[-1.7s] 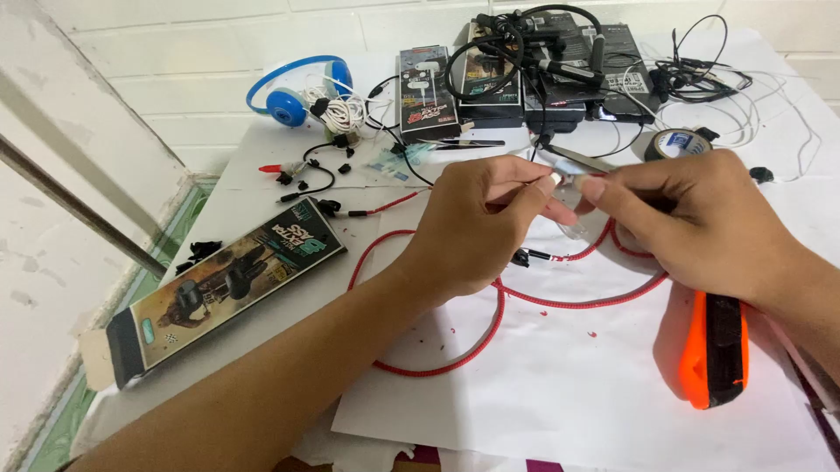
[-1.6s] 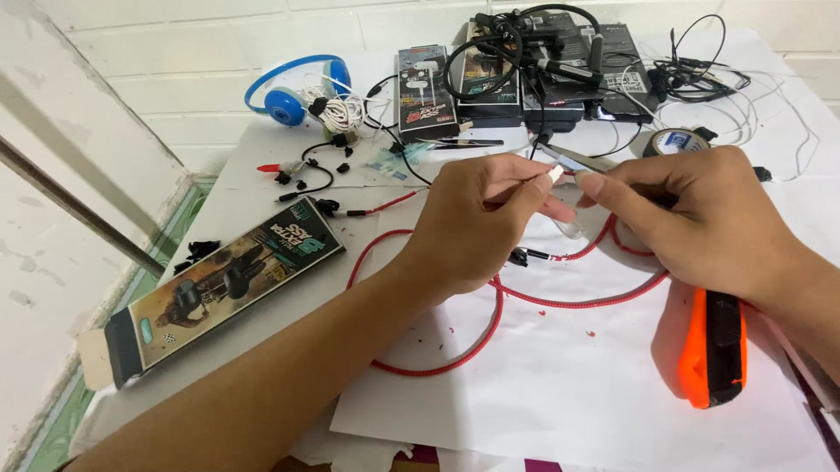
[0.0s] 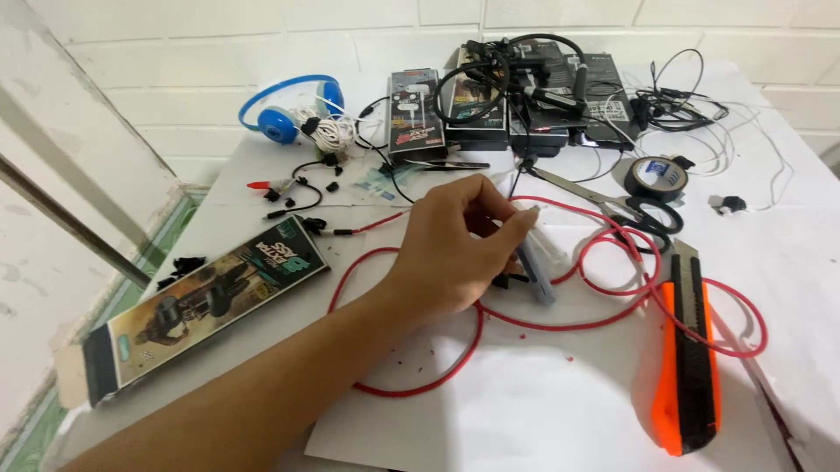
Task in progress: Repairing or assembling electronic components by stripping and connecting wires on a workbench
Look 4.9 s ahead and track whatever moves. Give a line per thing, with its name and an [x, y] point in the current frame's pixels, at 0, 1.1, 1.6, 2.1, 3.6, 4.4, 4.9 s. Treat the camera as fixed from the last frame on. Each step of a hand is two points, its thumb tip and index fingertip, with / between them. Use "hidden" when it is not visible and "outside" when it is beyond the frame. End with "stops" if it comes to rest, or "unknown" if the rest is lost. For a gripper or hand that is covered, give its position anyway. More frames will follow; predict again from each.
light blue craft knife: [534, 270] [542, 271] [540, 277] [540, 272] [562, 212] [556, 223] [556, 215]
left hand: [535, 214]/[512, 230] [541, 216]/[520, 237] [538, 218]/[516, 238] [543, 218]/[510, 237] [521, 210]/[523, 216] [521, 195]/[522, 223] [521, 196]/[528, 218]

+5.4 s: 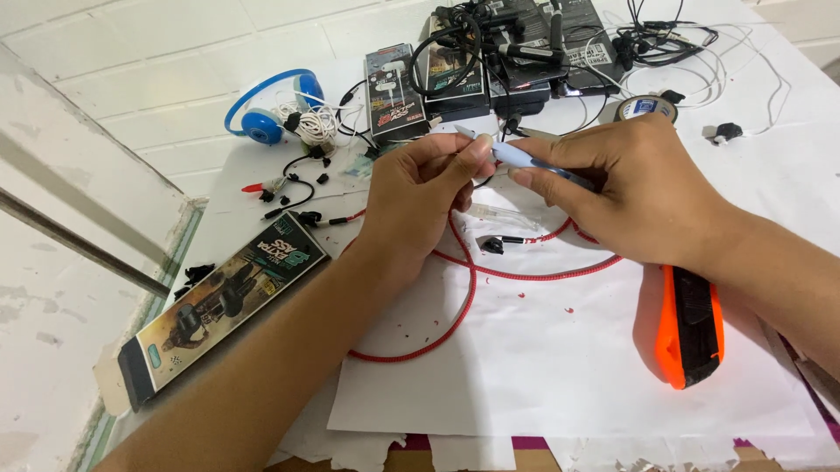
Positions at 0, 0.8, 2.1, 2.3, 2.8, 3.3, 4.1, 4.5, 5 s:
light blue craft knife: [525, 160] [509, 162] [514, 175] [514, 175] [523, 165] [524, 163] [524, 163] [526, 158] [529, 164]
left hand: [486, 141]/[495, 156] [487, 142]/[491, 163] [490, 142]/[501, 179] [490, 143]/[497, 176] [502, 156]/[480, 179] [498, 145]/[499, 203] [502, 149]/[501, 204] [492, 141]/[499, 179] [508, 150]/[496, 174]
right hand: [527, 176]/[519, 163] [524, 181]/[509, 200] [523, 175]/[476, 185] [522, 172]/[484, 197] [535, 150]/[562, 208] [534, 150]/[574, 210] [534, 146]/[532, 212] [535, 141]/[534, 209] [535, 143]/[533, 216]

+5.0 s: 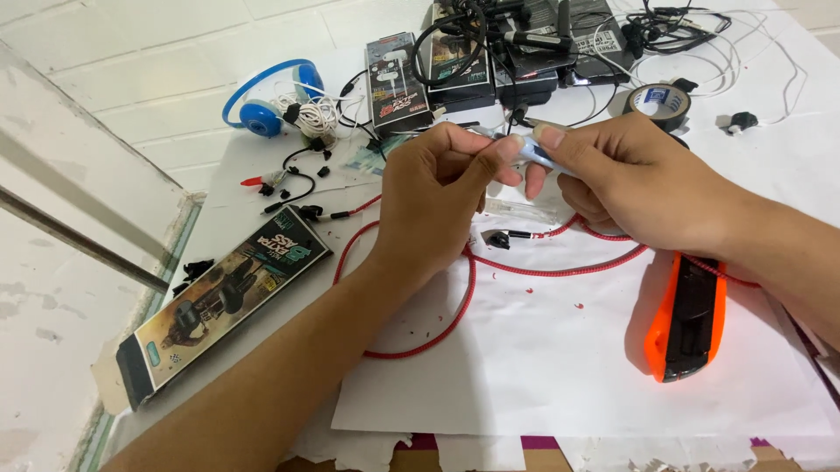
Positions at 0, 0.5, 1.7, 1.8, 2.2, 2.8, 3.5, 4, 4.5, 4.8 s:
left hand: [511, 137]/[499, 162] [494, 126]/[497, 156] [493, 133]/[505, 165] [493, 132]/[506, 166] [507, 141]/[521, 168] [508, 143]/[516, 184] [511, 144]/[514, 195] [497, 143]/[487, 185] [497, 146]/[493, 190] [492, 140]/[490, 187]

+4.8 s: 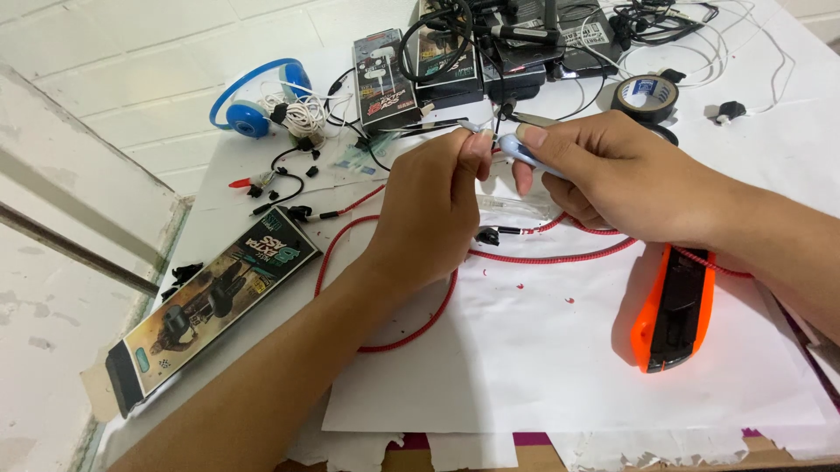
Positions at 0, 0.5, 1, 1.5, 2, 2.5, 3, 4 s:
light blue craft knife: [517, 149] [515, 151] [516, 151] [501, 146] [500, 145] [503, 147] stops
right hand: [524, 131]/[526, 199] [522, 136]/[523, 200] [522, 132]/[523, 201] [513, 152]/[500, 190] [513, 154]/[494, 183] [517, 143]/[494, 184] stops

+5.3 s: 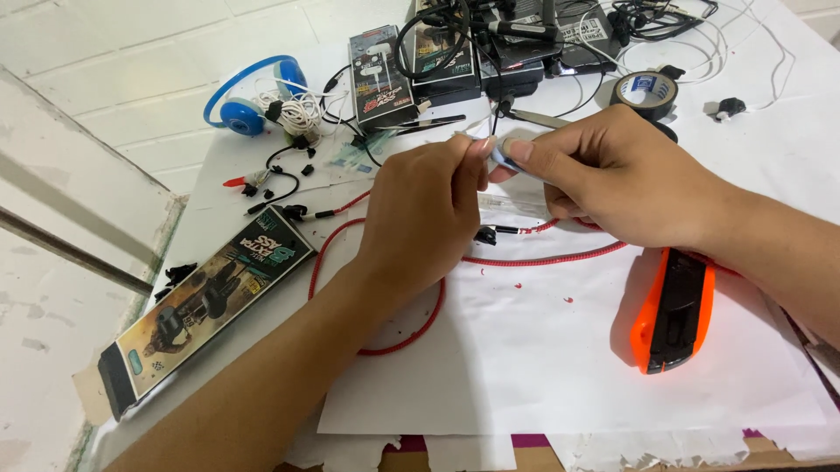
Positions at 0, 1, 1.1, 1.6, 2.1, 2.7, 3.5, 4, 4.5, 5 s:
left hand: [477, 144]/[470, 186] [471, 147]/[463, 184] [467, 141]/[462, 181] [475, 148]/[464, 191] [481, 144]/[455, 193] [478, 142]/[462, 188] [472, 136]/[453, 186] [474, 143]/[464, 187] [478, 142]/[462, 192] [461, 128]/[452, 176]

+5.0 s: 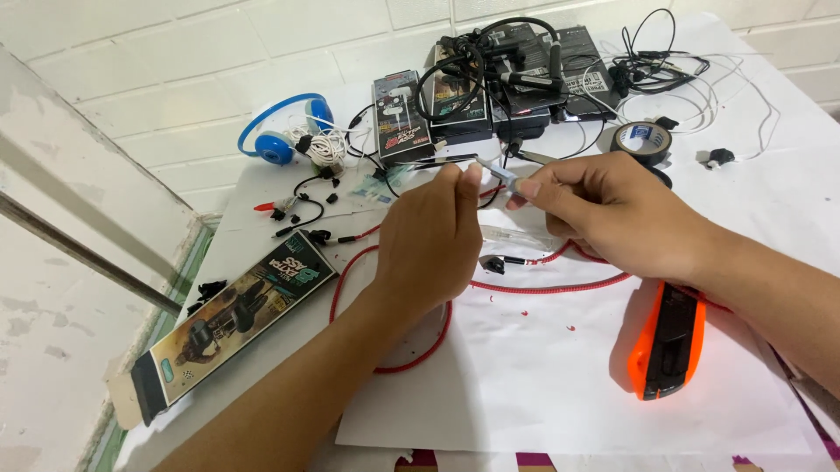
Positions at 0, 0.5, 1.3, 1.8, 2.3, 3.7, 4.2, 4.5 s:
light blue craft knife: [511, 182] [530, 187] [531, 189] [528, 189] [528, 184] [519, 188] stops
left hand: [475, 170]/[465, 212] [489, 181]/[487, 192] [485, 179]/[494, 192] [483, 179]/[494, 190] [493, 184]/[496, 184] [497, 185]/[497, 178] [499, 188]/[496, 185] [495, 187]/[497, 186]
right hand: [525, 184]/[512, 222] [522, 198]/[495, 188] [521, 206]/[501, 191] [531, 208]/[506, 196] [534, 199]/[508, 178] [529, 198]/[533, 253] [530, 199]/[531, 252] [526, 200]/[552, 262]

